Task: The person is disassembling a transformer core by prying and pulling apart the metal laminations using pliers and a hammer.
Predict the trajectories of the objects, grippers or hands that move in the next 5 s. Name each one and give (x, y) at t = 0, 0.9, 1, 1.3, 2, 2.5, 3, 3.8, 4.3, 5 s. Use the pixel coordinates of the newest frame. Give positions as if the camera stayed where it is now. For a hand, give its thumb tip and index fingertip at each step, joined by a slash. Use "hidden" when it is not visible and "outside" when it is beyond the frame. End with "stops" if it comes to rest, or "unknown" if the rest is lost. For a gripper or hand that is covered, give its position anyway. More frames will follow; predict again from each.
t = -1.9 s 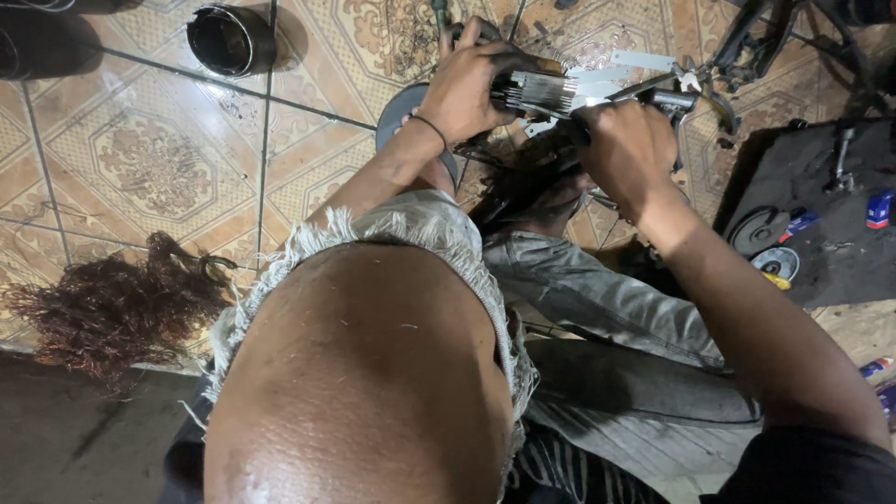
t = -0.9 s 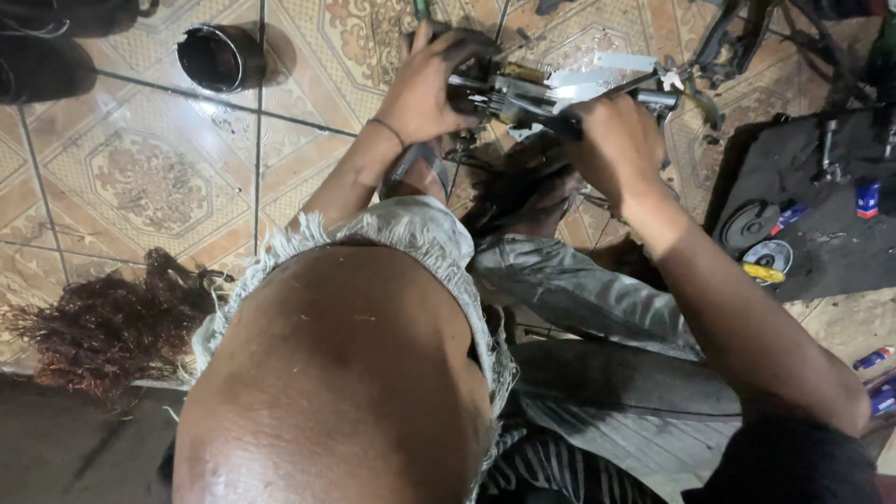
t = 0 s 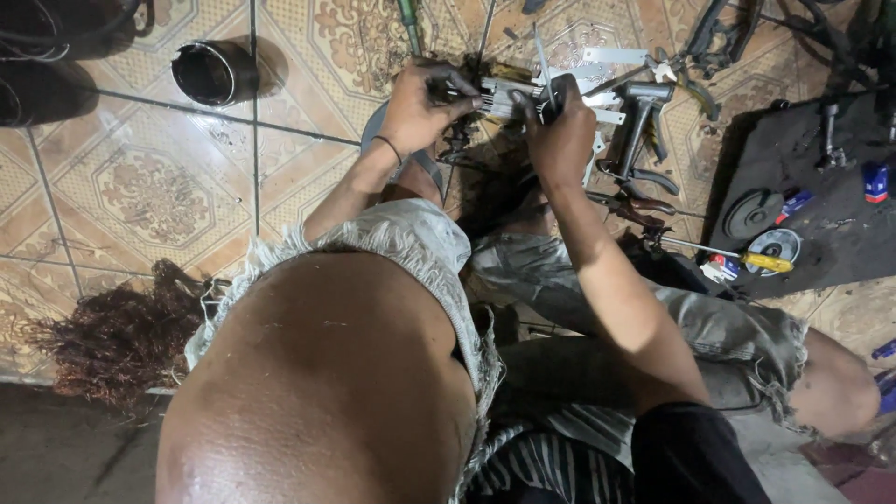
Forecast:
black-handled knife: (547, 81) (553, 85) (554, 93) (510, 142) (517, 128) (520, 130) (516, 127) (548, 134) (543, 129) (543, 125)
left hand: (478, 103)/(472, 96) (437, 93)/(433, 75) (461, 103)/(452, 76) (481, 111)/(476, 95) (473, 107)/(475, 82) (461, 113)/(451, 82) (472, 117)/(470, 97) (486, 121)/(496, 75) stops
right hand: (522, 101)/(548, 94) (524, 101)/(551, 102) (533, 125)/(553, 97) (503, 174)/(514, 142) (515, 164)/(520, 130) (516, 159)/(520, 125) (515, 167)/(519, 130) (548, 136)/(537, 128) (549, 136)/(537, 124) (577, 127)/(552, 110)

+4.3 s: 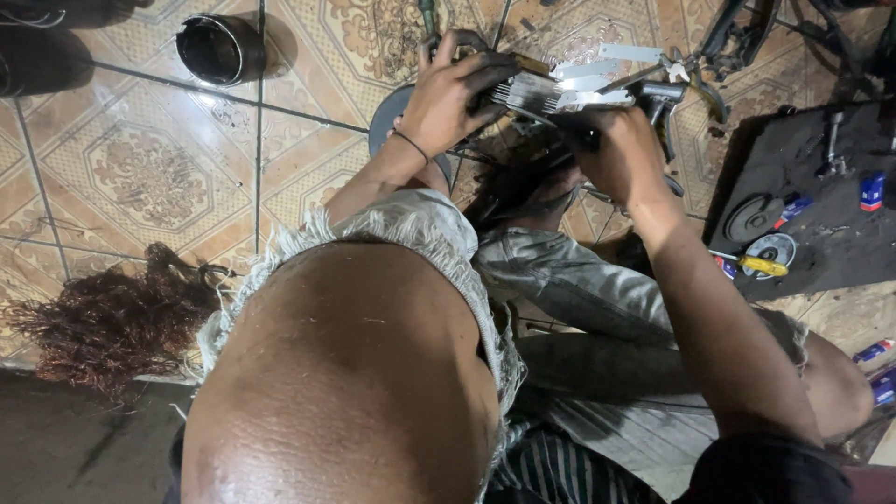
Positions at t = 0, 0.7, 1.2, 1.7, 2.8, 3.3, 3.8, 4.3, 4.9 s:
black-handled knife: (560, 125) (558, 120) (553, 121) (557, 122) (575, 113) (578, 112) (582, 98) (555, 99) (583, 116)
left hand: (499, 112)/(515, 70) (499, 109)/(514, 65) (495, 116)/(506, 63) (473, 103)/(475, 85) (457, 78)/(445, 56) (445, 64)/(432, 28) (500, 118)/(508, 60) (505, 121)/(504, 63) (445, 65)/(439, 9)
right hand: (567, 132)/(555, 119) (593, 123)/(568, 105) (564, 116)/(550, 115) (577, 125)/(558, 125) (577, 111)/(576, 100) (589, 112)/(585, 95) (586, 104)/(590, 85) (561, 103)/(554, 88) (580, 112)/(577, 100)

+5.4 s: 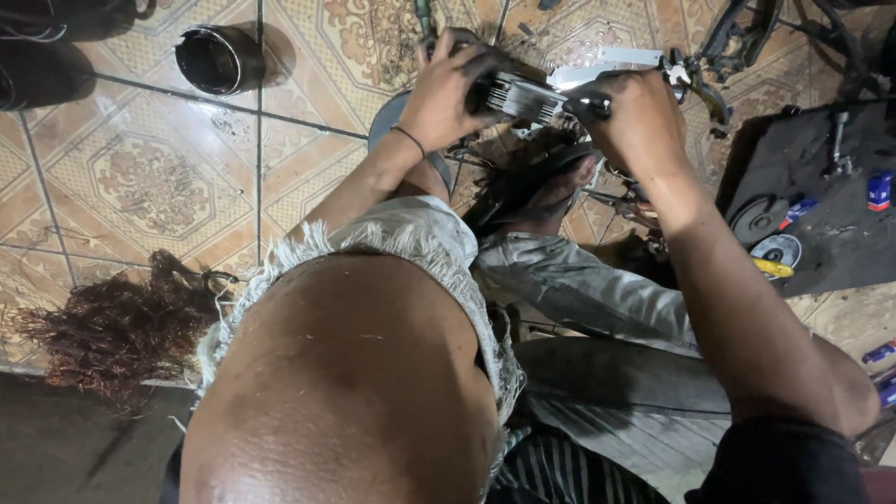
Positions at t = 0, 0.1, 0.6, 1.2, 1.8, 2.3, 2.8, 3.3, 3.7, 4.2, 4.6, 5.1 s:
laminated transformer core: (528, 101) (526, 100) (508, 97) (526, 102) (525, 100) (525, 100) (523, 101) (508, 94) (522, 101) stops
black-handled knife: (578, 102) (578, 101) (541, 93) (577, 117) (575, 116) (582, 104) (566, 101) (545, 99) (572, 111) (580, 103) stops
left hand: (502, 121)/(501, 62) (502, 119)/(504, 62) (498, 121)/(500, 62) (490, 89)/(489, 74) (440, 65)/(436, 46) (475, 91)/(465, 33) (495, 119)/(501, 69) (495, 112)/(502, 48) (498, 78)/(497, 70) (495, 124)/(497, 72) stops
right hand: (604, 109)/(584, 88) (593, 105)/(584, 86) (564, 102)/(558, 86) (577, 121)/(576, 103) (580, 116)/(581, 98) (580, 114)/(578, 93) (611, 103)/(593, 92) (554, 100)/(552, 87) (595, 107)/(588, 95) (594, 119)/(588, 90) (580, 104)/(585, 85) (578, 105)/(585, 88)

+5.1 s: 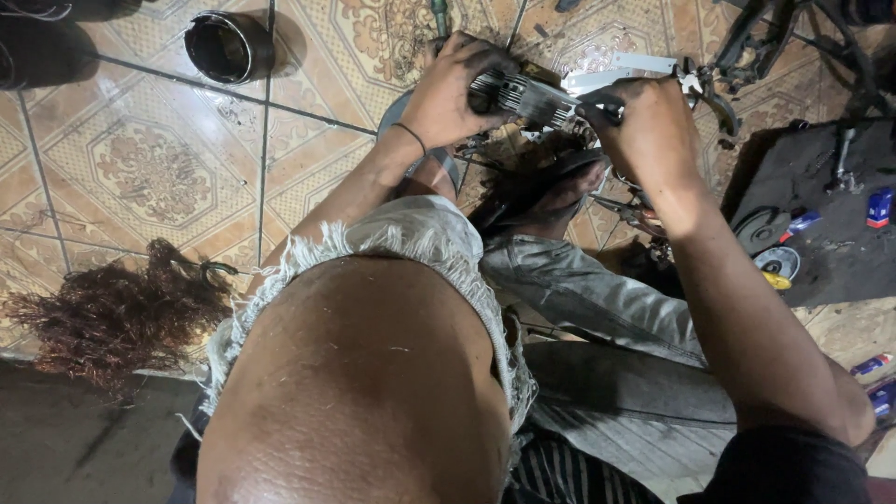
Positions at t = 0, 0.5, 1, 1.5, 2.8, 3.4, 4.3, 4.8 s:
laminated transformer core: (536, 101) (534, 101) (543, 101) (556, 108) (545, 116) (551, 112) (563, 113) (563, 122)
black-handled knife: (592, 108) (575, 99) (599, 73) (591, 101) (572, 98) (582, 101) (592, 103) (588, 115)
left hand: (508, 121)/(512, 72) (500, 76)/(495, 67) (460, 56)/(454, 20) (486, 105)/(490, 67) (480, 106)/(467, 87) (472, 106)/(468, 99) (440, 83)/(432, 61) (469, 95)/(465, 88)
right hand: (595, 110)/(602, 93) (586, 106)/(586, 87) (602, 87)/(610, 74) (570, 135)/(602, 80) (562, 142)/(570, 92) (573, 137)/(578, 96) (578, 137)/(587, 98) (581, 149)/(588, 101)

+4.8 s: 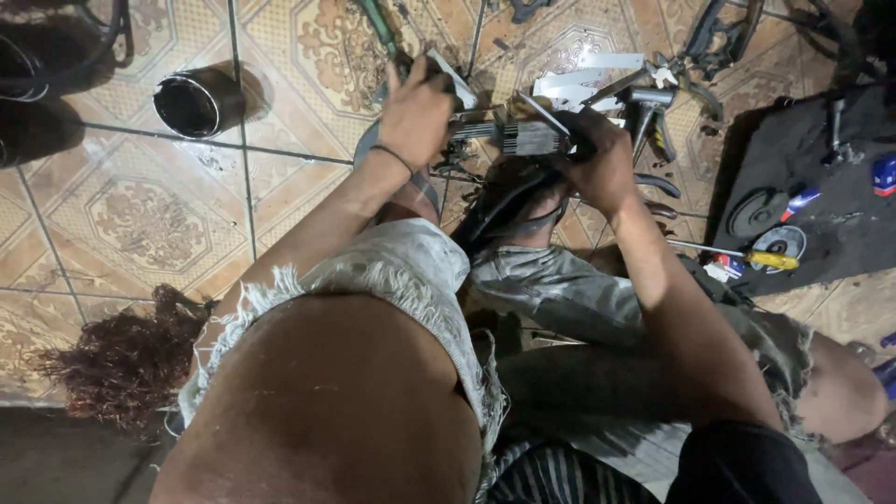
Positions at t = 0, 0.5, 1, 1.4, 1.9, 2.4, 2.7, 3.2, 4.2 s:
laminated transformer core: (533, 137) (535, 136) (539, 129) (542, 129) (542, 129) (542, 127) (539, 123) (547, 127) (558, 117)
black-handled knife: (559, 126) (560, 124) (562, 117) (564, 117) (564, 115) (564, 114) (566, 112) (584, 116) (596, 101)
left hand: (442, 116)/(437, 110) (471, 135)/(467, 104) (513, 135)/(499, 114) (510, 134)/(497, 102) (505, 125)/(477, 99) (469, 138)/(476, 115) (466, 141)/(471, 128) (490, 143)/(479, 123) (510, 141)/(492, 125)
right hand: (556, 159)/(556, 113) (552, 157)/(558, 113) (553, 151)/(558, 106) (554, 151)/(560, 103) (558, 150)/(560, 104) (558, 145)/(564, 98) (560, 147)/(565, 98) (571, 147)/(584, 105) (571, 139)/(607, 91)

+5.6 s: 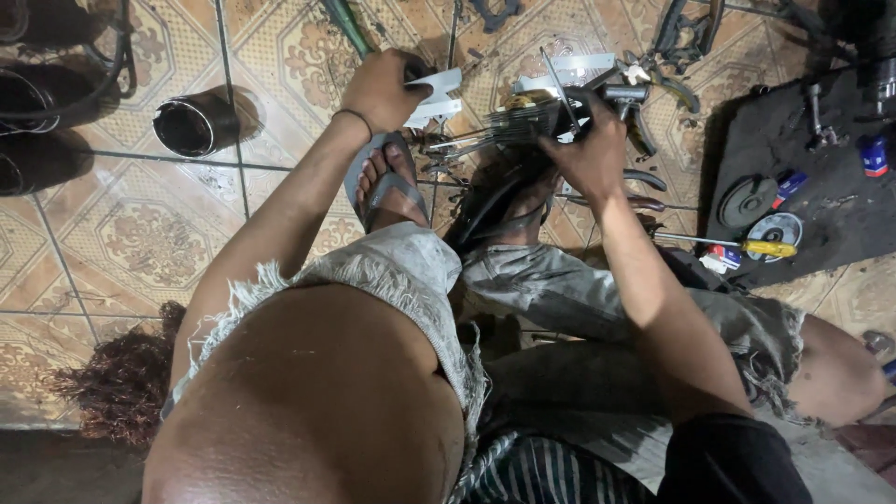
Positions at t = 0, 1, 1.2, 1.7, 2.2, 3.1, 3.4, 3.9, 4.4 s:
notched metal lamination plate: (435, 84) (458, 88) stops
left hand: (423, 94)/(423, 78) (446, 150)/(443, 149) (450, 150)/(455, 138) (417, 153)/(418, 147) (449, 165)/(436, 142) (422, 112)/(420, 95) (457, 140)/(463, 133) (437, 139)/(447, 130) (465, 155)/(453, 118)

